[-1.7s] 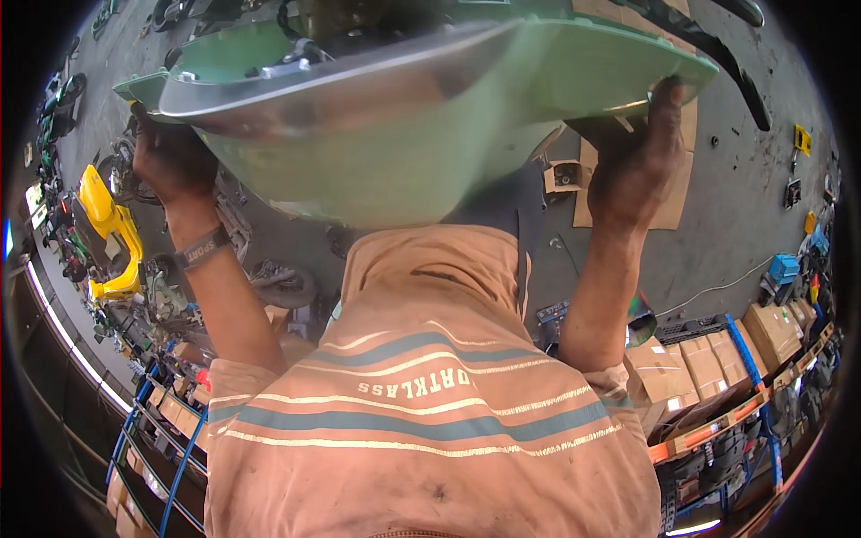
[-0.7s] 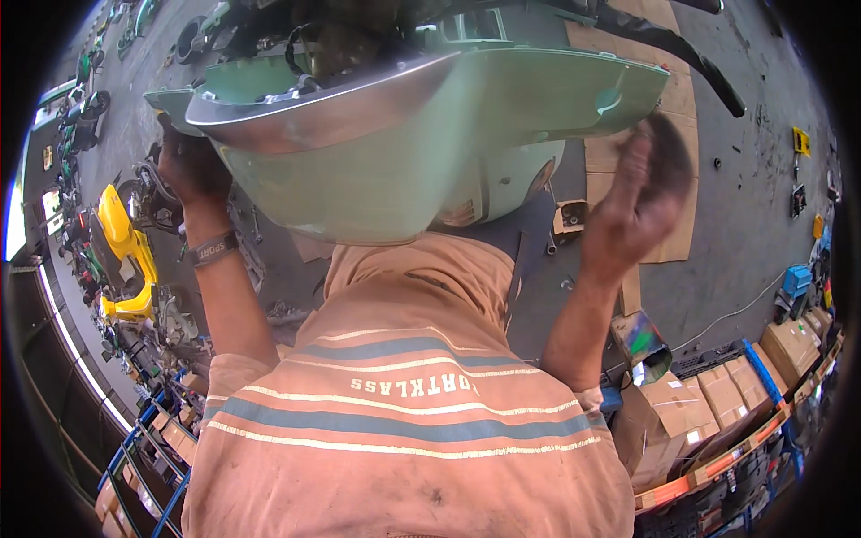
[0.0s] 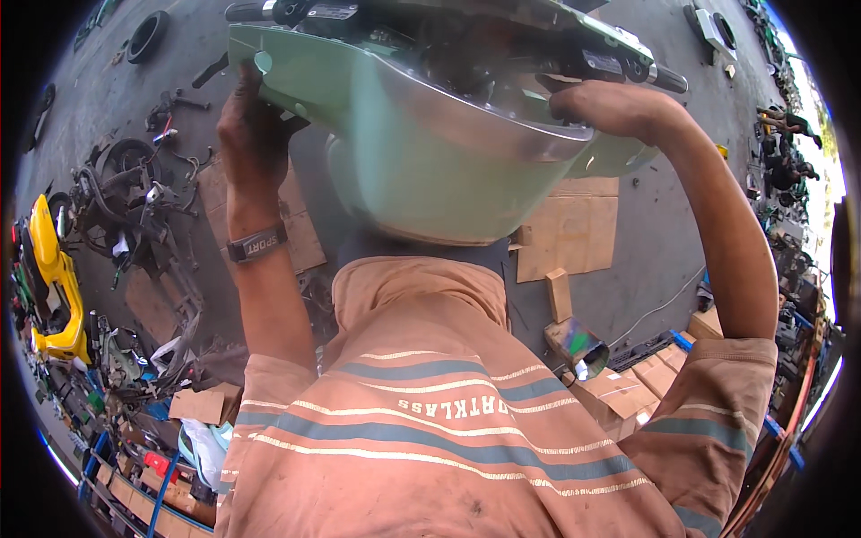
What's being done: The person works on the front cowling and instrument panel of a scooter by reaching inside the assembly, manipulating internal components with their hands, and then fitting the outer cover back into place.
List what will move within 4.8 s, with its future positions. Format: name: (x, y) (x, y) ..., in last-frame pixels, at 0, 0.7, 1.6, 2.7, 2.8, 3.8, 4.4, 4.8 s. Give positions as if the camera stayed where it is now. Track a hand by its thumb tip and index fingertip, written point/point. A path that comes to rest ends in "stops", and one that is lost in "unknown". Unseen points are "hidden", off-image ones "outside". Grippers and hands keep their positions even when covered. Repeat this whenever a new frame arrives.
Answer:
mint green scooter front cowling with chrome trim: (444, 159) (448, 159) (434, 167) (413, 173) (410, 170) (417, 171) (448, 175) (451, 182)
left hand: (247, 73)/(276, 55) (235, 75)/(278, 61) (222, 103)/(261, 74) (192, 122)/(229, 82) (189, 123)/(225, 84) (205, 111)/(244, 78) (235, 118)/(261, 92) (231, 120)/(261, 101)
right hand: (565, 108)/(560, 118) (545, 116)/(553, 125) (551, 122)/(541, 104) (614, 121)/(607, 95) (616, 118)/(607, 94) (567, 111)/(552, 113) (526, 109)/(532, 105) (532, 123)/(545, 114)

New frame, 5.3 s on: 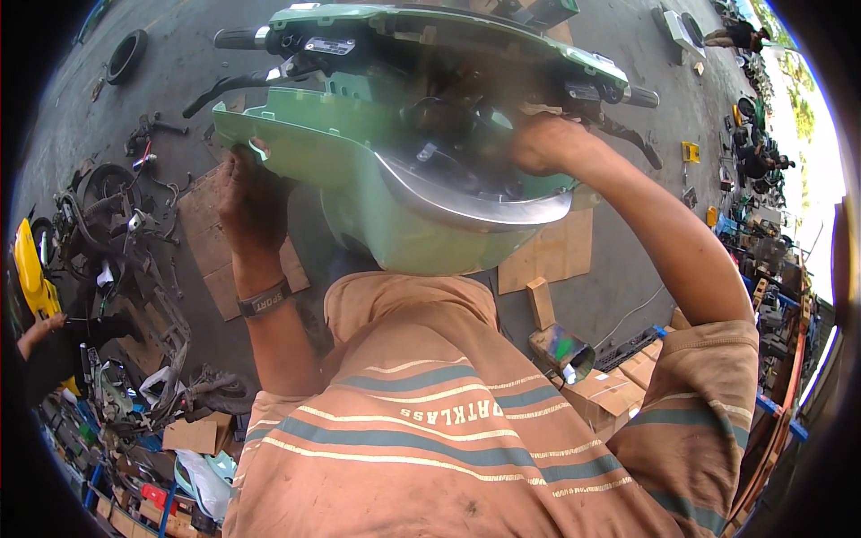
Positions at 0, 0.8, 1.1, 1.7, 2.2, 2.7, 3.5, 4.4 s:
mint green scooter front cowling with chrome trim: (441, 215) (436, 213) (438, 214) (441, 222) (444, 209) (441, 201) (441, 219) (466, 204)
left hand: (235, 158)/(257, 140) (229, 157)/(254, 137) (221, 159)/(251, 135) (211, 168)/(244, 130) (214, 147)/(251, 112) (270, 135)/(262, 122) (266, 157)/(252, 139) (250, 165)/(283, 147)
right hand: (506, 167)/(518, 150) (499, 162)/(508, 136) (483, 157)/(494, 122) (628, 158)/(620, 133) (602, 187)/(592, 161) (609, 177)/(597, 160) (612, 190)/(595, 169) (626, 166)/(600, 151)

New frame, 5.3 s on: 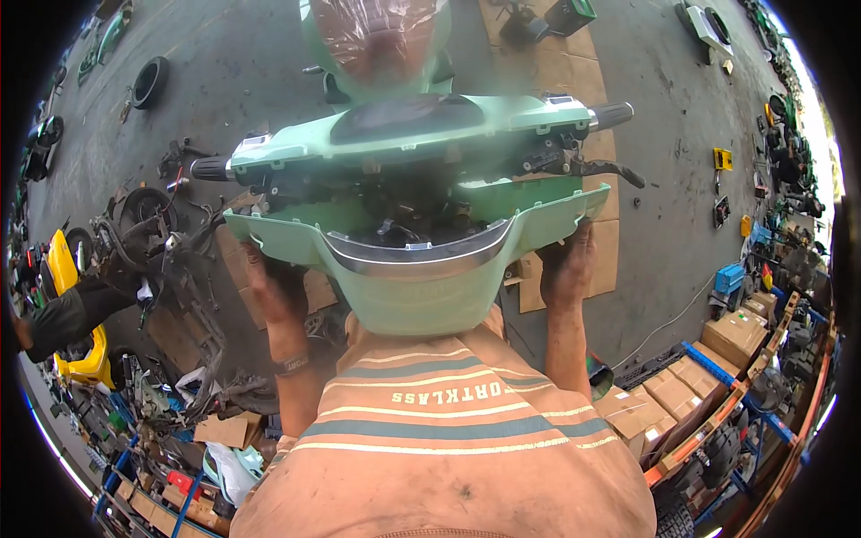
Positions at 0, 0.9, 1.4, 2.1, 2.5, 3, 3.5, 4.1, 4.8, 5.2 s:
mint green scooter front cowling with chrome trim: (420, 278) (419, 290) (432, 304) (413, 230) (419, 220) (423, 216) (412, 205) (426, 233) (412, 231) (412, 235)
left hand: (240, 246)/(264, 216) (239, 251)/(261, 221) (225, 274)/(241, 242) (232, 218)/(254, 200) (232, 220)/(250, 208) (245, 198)/(253, 188) (248, 187)/(225, 161) (431, 216)/(451, 108) (534, 182)/(513, 103) (535, 174)/(513, 102)
right hand: (588, 220)/(566, 203) (603, 236)/(577, 217) (620, 225)/(594, 203) (591, 173)/(564, 174) (583, 166)/(584, 182) (599, 161)/(601, 158) (600, 155)/(633, 142) (596, 164)/(601, 143) (584, 161)/(585, 142) (591, 149)/(590, 123)

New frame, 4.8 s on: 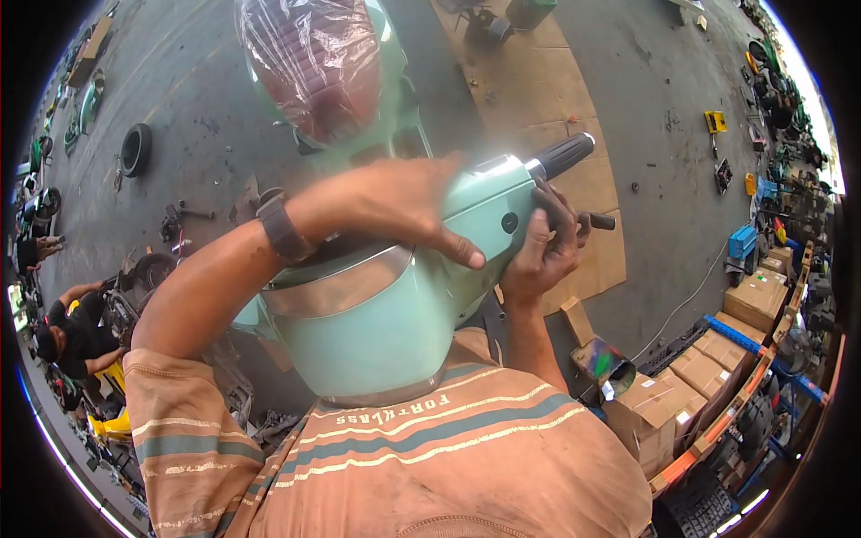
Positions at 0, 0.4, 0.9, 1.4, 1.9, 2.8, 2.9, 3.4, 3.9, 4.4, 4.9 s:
mint green scooter front cowling with chrome trim: (370, 320) (369, 326) (369, 327) (366, 334) (349, 323) (325, 322) (325, 324) (321, 327) (318, 328) (328, 329) (351, 320)
left hand: (471, 264)/(452, 161) (472, 254)/(452, 159) (471, 246)/(455, 162) (413, 299)/(422, 169) (159, 284)/(165, 246) (230, 285)/(220, 257) (231, 286)/(220, 260) (233, 278)/(224, 259) (226, 271)/(221, 252) (238, 292)/(217, 267) (343, 347)/(333, 225)
right hand: (535, 214)/(535, 191) (539, 201)/(539, 166) (510, 204)/(503, 160) (454, 285)/(465, 210) (397, 265)/(391, 192) (280, 313)/(265, 232) (279, 312)/(264, 232) (272, 312)/(265, 235) (276, 314)/(267, 243) (367, 261)/(386, 168) (497, 259)/(535, 171)

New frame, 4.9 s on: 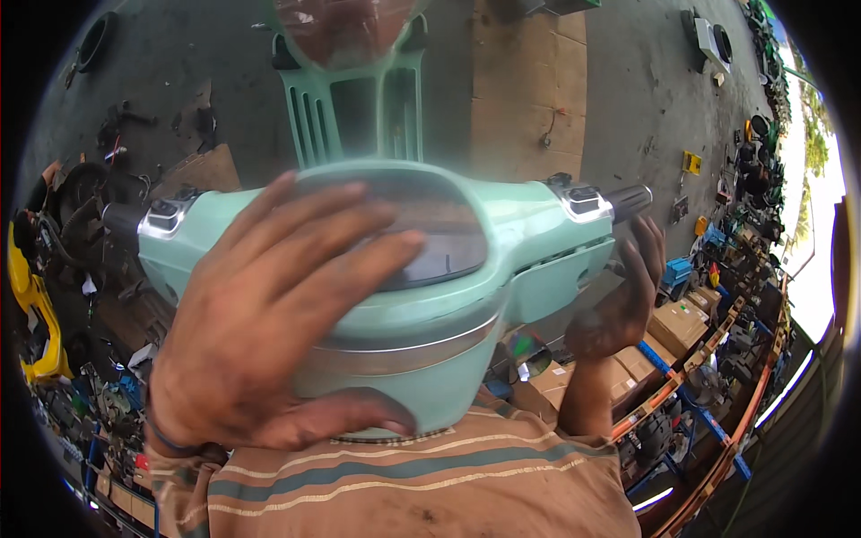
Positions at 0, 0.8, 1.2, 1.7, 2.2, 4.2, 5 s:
mint green scooter front cowling with chrome trim: (397, 370) (438, 354) (425, 362) (408, 360) (412, 366) (390, 358) (382, 399)
left hand: (409, 424)/(401, 235) (536, 288)/(526, 190) (530, 282)/(517, 186) (498, 323)/(497, 162) (495, 316)/(493, 186) (305, 390)/(297, 286) (324, 425)/(304, 366)
right hand: (575, 317)/(633, 234) (584, 244)/(613, 210) (568, 235)/(582, 190) (522, 317)/(572, 217) (525, 315)/(550, 214) (447, 345)/(488, 264) (499, 415)/(533, 367)

